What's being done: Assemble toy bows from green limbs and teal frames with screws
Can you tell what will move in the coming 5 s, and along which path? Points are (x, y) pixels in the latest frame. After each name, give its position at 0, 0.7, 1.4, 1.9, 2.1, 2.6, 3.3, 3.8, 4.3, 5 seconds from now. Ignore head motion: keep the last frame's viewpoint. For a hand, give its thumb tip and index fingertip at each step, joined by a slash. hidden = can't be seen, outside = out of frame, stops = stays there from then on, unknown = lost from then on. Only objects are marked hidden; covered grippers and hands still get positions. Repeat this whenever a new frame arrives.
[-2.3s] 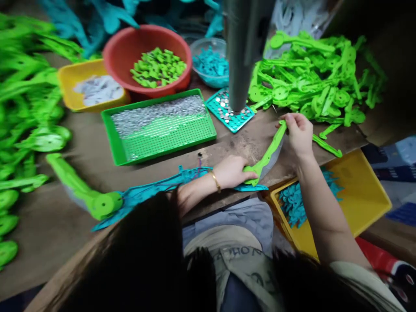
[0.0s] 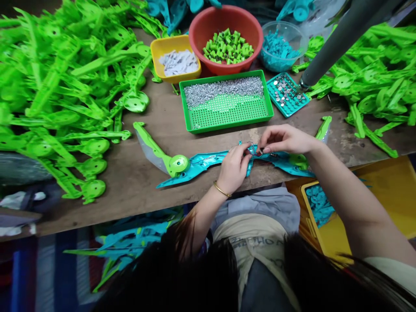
left hand: (249, 155)/(252, 146) (254, 153)/(258, 153) (252, 158)/(256, 152) (254, 161)/(257, 154) (251, 159)/(255, 151) (253, 160)/(256, 156) (252, 159)/(256, 156) (252, 159)/(255, 156) (252, 159)/(255, 155) (255, 159)/(257, 153)
right hand: (265, 153)/(262, 147) (263, 155)/(261, 150) (255, 147)/(248, 145) (252, 147)/(244, 146) (253, 146)/(248, 146) (255, 148)/(251, 148) (256, 148)/(253, 149) (253, 149)/(252, 148) (279, 167)/(274, 158) (259, 153)/(259, 152)

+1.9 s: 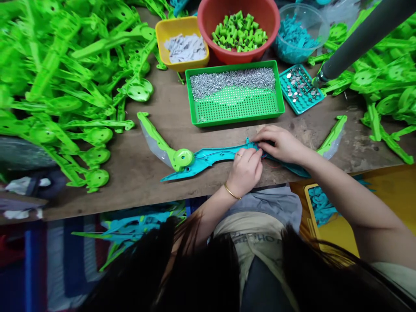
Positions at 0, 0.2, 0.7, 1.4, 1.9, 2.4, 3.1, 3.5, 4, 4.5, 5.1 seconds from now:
left hand: (260, 160)/(263, 152) (258, 157)/(262, 149) (259, 158)/(263, 154) (258, 157)/(263, 154) (258, 157)/(261, 154) (258, 157)/(261, 153) (262, 157)/(264, 151) (264, 151)/(262, 154) stops
right hand: (259, 144)/(250, 143) (260, 143)/(254, 143) (262, 146)/(258, 146) (263, 146)/(260, 147) (260, 146)/(259, 145) (286, 167)/(281, 157) (266, 151)/(265, 150) (276, 151)/(275, 151) (272, 151)/(271, 151) (272, 149)/(270, 150) (271, 146)/(272, 150)

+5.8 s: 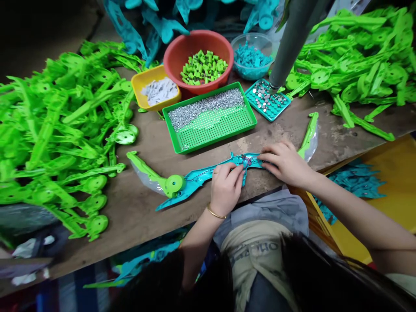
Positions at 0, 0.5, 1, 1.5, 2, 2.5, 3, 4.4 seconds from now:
left hand: (243, 172)/(244, 167) (245, 166)/(248, 163) (247, 166)/(250, 161) (251, 161)/(250, 161) (255, 168)/(252, 161) (256, 169)/(252, 162) (247, 179)/(247, 167) (250, 180)/(246, 166)
right hand: (263, 165)/(258, 159) (267, 165)/(264, 159) (259, 159)/(260, 158) (256, 158)/(254, 158) (256, 159)/(253, 159) (256, 156)/(257, 160) (265, 166)/(259, 159) (282, 167)/(282, 154)

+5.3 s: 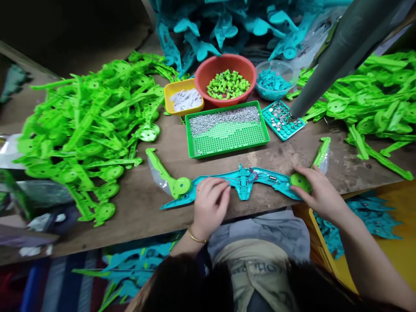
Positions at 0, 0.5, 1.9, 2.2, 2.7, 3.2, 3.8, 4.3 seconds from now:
left hand: (233, 190)/(236, 186) (260, 190)/(259, 176) (244, 180)/(253, 173) (253, 194)/(253, 178) (253, 192)/(251, 178) (243, 191)/(241, 175) outside unknown
right hand: (290, 186)/(290, 170) (267, 176)/(262, 172) (273, 172)/(270, 169) (274, 184)/(272, 177) (277, 181)/(276, 175) (272, 181)/(265, 174) (288, 175)/(285, 167) (267, 152)/(258, 149)

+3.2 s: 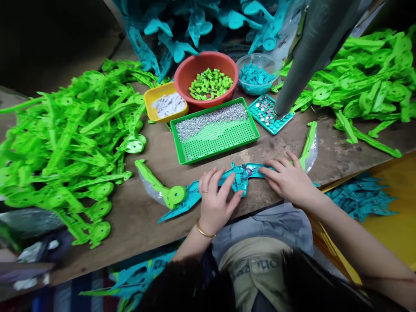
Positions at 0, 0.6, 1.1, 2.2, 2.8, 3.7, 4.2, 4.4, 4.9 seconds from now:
teal bow frame cover half: hidden hidden hidden outside outside outside (150, 251) (178, 258) (202, 286)
small green plug with spring: hidden hidden hidden (204, 74) (160, 202) (185, 199) (235, 229) (243, 251) outside
small green plug with spring: hidden hidden hidden hidden hidden hidden hidden (211, 77) (154, 203)
left hand: (239, 192)/(235, 176) outside unknown
right hand: (267, 178)/(260, 172) (282, 170)/(279, 163) (257, 150)/(248, 149) (202, 78)/(203, 73) (160, 207)/(166, 204) (176, 194)/(180, 193) (208, 91)/(216, 89) (210, 81)/(210, 78) (149, 207)/(160, 196)

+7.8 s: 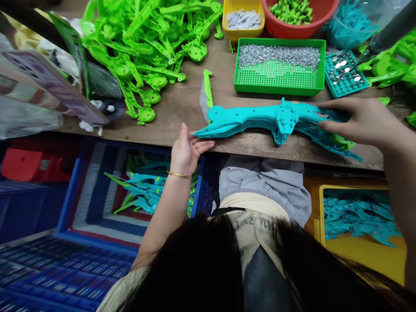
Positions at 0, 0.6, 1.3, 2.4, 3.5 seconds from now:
green bow limb with clear blade: (342, 140) (342, 140) (342, 140) (318, 120) (326, 104)
green bow limb with clear blade: (207, 94) (207, 94) (207, 94) (207, 94) (218, 89)
teal bow frame half with wiring: (281, 137) hidden hidden (264, 124) (287, 107)
teal bow frame cover half: (284, 117) (281, 122) (281, 123) (275, 124) (298, 108)
left hand: (184, 123)/(202, 133) (199, 128)/(198, 133) (205, 115)/(205, 117) (337, 149)/(315, 139) (363, 126)/(345, 113)
right hand: (320, 124)/(317, 108) (312, 129)/(312, 112) (348, 118)/(346, 108) (373, 125)/(375, 115) (388, 139)/(365, 138)

